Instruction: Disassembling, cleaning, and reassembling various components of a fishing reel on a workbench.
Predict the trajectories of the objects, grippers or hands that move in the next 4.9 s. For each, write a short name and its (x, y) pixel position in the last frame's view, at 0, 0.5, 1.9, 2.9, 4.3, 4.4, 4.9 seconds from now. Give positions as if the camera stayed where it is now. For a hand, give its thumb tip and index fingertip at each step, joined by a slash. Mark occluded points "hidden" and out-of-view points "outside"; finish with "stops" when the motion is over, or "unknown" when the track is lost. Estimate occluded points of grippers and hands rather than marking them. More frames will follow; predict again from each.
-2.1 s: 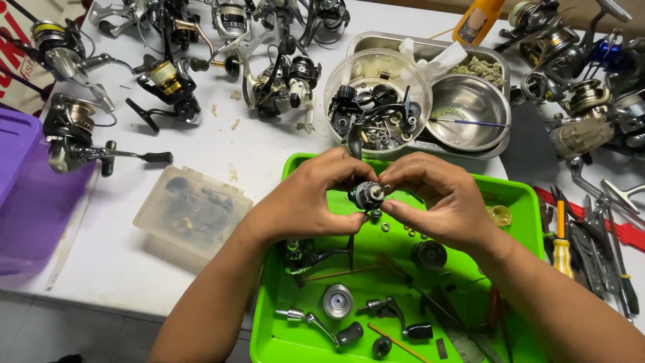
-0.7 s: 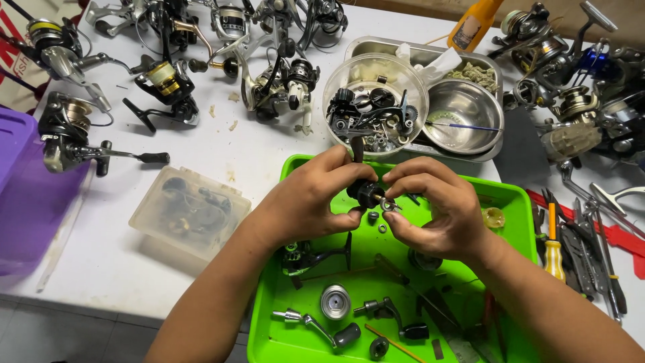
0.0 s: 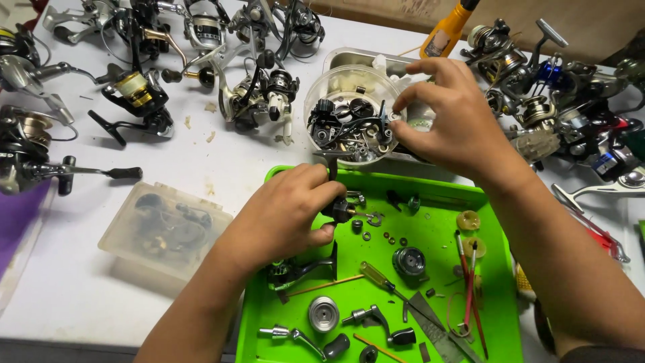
black reel body with shaft: (338, 209) (326, 207) (321, 202) stops
small metal ball bearing: (393, 118) (381, 102) (400, 170) (414, 183) (472, 244) (471, 243) (465, 242)
left hand: (327, 232)/(334, 196) (324, 226)/(315, 204) (411, 192)/(395, 126) (411, 186)/(410, 187) (397, 151)/(375, 153) (398, 153)/(377, 151) (397, 151)/(377, 162)
right hand: (395, 122)/(397, 112) (377, 112)/(385, 101) (395, 185)/(400, 177) (414, 188)/(426, 187) (470, 255)/(478, 240) (469, 252)/(476, 237) (462, 250)/(470, 238)

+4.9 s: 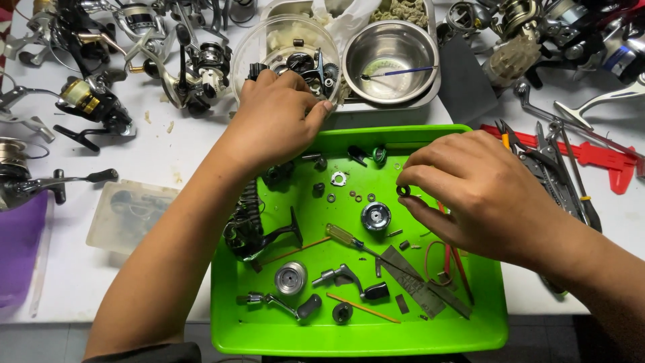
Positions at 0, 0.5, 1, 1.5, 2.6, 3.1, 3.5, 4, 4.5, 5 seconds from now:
small metal ball bearing: (403, 190) (400, 188) (381, 163) (348, 137) (318, 148) (316, 149) (321, 149) (337, 137) (354, 112) (353, 111)
small metal ball bearing: hidden hidden (311, 84) (275, 100) (308, 149) (309, 147) (313, 148) (302, 144) hidden hidden
left hand: (330, 102)/(324, 118) (333, 105)/(316, 128) (311, 84)/(306, 92) (272, 110)/(274, 84) (299, 157)/(307, 131) (300, 154)/(307, 132) (304, 155)/(305, 132) (293, 148)/(293, 129) (284, 91)/(289, 76) (294, 91)/(292, 65)
right hand: (402, 199)/(407, 184) (399, 199)/(402, 182) (379, 175)/(382, 157) (343, 152)/(345, 133) (313, 162)/(310, 138) (311, 164)/(307, 143) (315, 165)/(311, 140) (325, 152)/(326, 127) (339, 122)/(352, 104) (343, 119)/(350, 102)

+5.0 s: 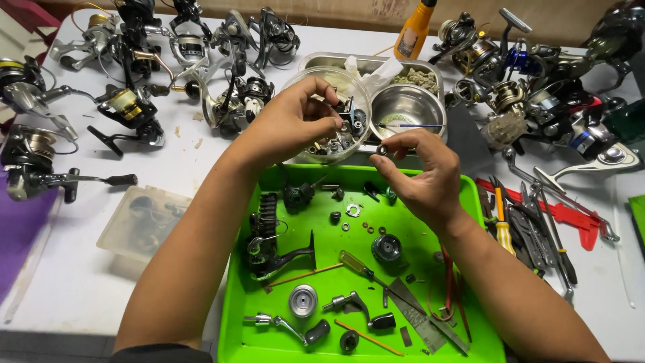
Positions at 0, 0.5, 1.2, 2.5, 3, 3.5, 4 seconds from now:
small metal ball bearing: (383, 150) (384, 145) (371, 158) (387, 117) stops
thin blue paintbrush: (411, 125) (411, 125) (411, 125) (411, 125) (413, 118) (414, 107) (401, 112)
left hand: (337, 127)/(336, 106) (337, 131)/(344, 118) (372, 169)/(378, 133) (288, 192)/(288, 177) (295, 194)/(298, 180) stops
right hand: (376, 155)/(385, 142) (377, 151)/(384, 136) (366, 165)/(372, 153) (418, 110)/(419, 113) (419, 121)/(414, 118) (427, 103)/(423, 103) (411, 109)/(407, 109)

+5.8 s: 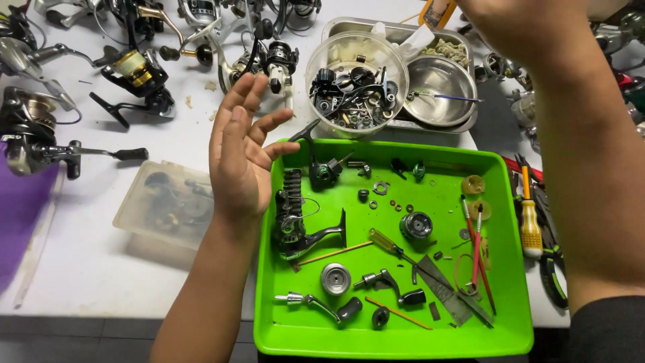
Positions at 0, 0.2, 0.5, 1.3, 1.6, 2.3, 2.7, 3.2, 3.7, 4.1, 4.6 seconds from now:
crumpled white tissue: hidden hidden hidden (356, 5) (308, 136) (390, 160) (409, 143) (381, 149) (378, 152) (381, 145) (384, 156)
left hand: (240, 113)/(250, 79) (254, 118)/(266, 88) (259, 120)/(271, 92) (277, 123)/(251, 78) (320, 147)/(330, 126) (369, 161)/(385, 140) (395, 158)/(418, 130) (366, 153)/(375, 148) (374, 158)/(369, 164) (373, 167)/(381, 156) (373, 166)/(386, 166)

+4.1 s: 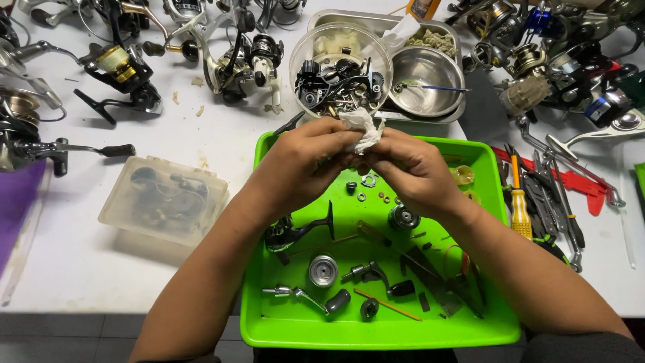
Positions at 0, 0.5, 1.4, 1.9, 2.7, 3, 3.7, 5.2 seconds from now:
crumpled white tissue: (363, 131) (365, 142) (362, 139) (375, 133) (369, 150) (369, 147) (379, 129) (381, 4)
left hand: (355, 154)/(362, 142) (354, 152)/(367, 152) (332, 131)/(362, 105) (285, 108)/(329, 70) (283, 117)/(319, 68) (288, 120)/(329, 72) (357, 159)/(365, 113) (275, 102)/(275, 81)
right hand: (367, 159)/(356, 157) (359, 162)/(363, 125) (368, 160)/(359, 135) (386, 145)/(372, 114) (372, 161)/(365, 147) (383, 151)/(372, 150) (401, 128)/(379, 124) (388, 4)/outside

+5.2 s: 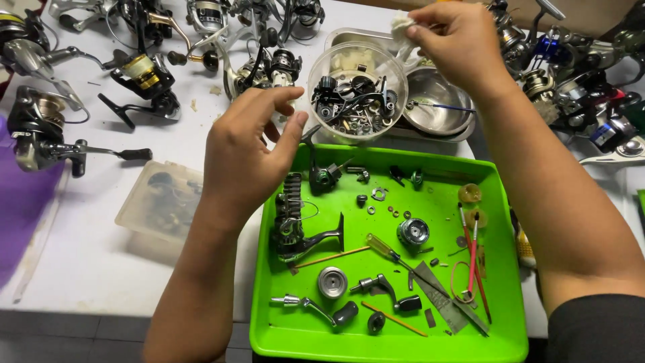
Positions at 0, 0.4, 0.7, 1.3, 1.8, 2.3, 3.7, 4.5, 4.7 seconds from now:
black reel body with shaft: (324, 177) (324, 177) (324, 177) (324, 177) (333, 175) (330, 176) (353, 163) (363, 163) (362, 164)
crumpled white tissue: (403, 28) (391, 33) (380, 38) (360, 46) (360, 46) hidden hidden hidden hidden
round clear tub of reel parts: (358, 93) (355, 91) (360, 81) (211, 101) (228, 131) stops
thin orange stick: (394, 320) (394, 320) (394, 320) (394, 320) (394, 320) (394, 320) (394, 320) (384, 302) (382, 304)
left hand: (303, 118)/(305, 98) (363, 222)/(372, 193) (377, 237)/(385, 214) (371, 244)/(377, 219) (324, 186)/(312, 177) (323, 181)/(319, 154) (363, 190)/(374, 154) (375, 194)/(378, 154) (375, 192)/(381, 156)
right hand: (408, 28)/(411, 13) (376, 60)/(387, 56) (386, 38)/(392, 46) (245, 44)/(257, 53) (250, 81)/(237, 93) (269, 97)/(265, 87) (431, 290)/(431, 282) (405, 320)/(423, 325) (405, 315)/(421, 326)

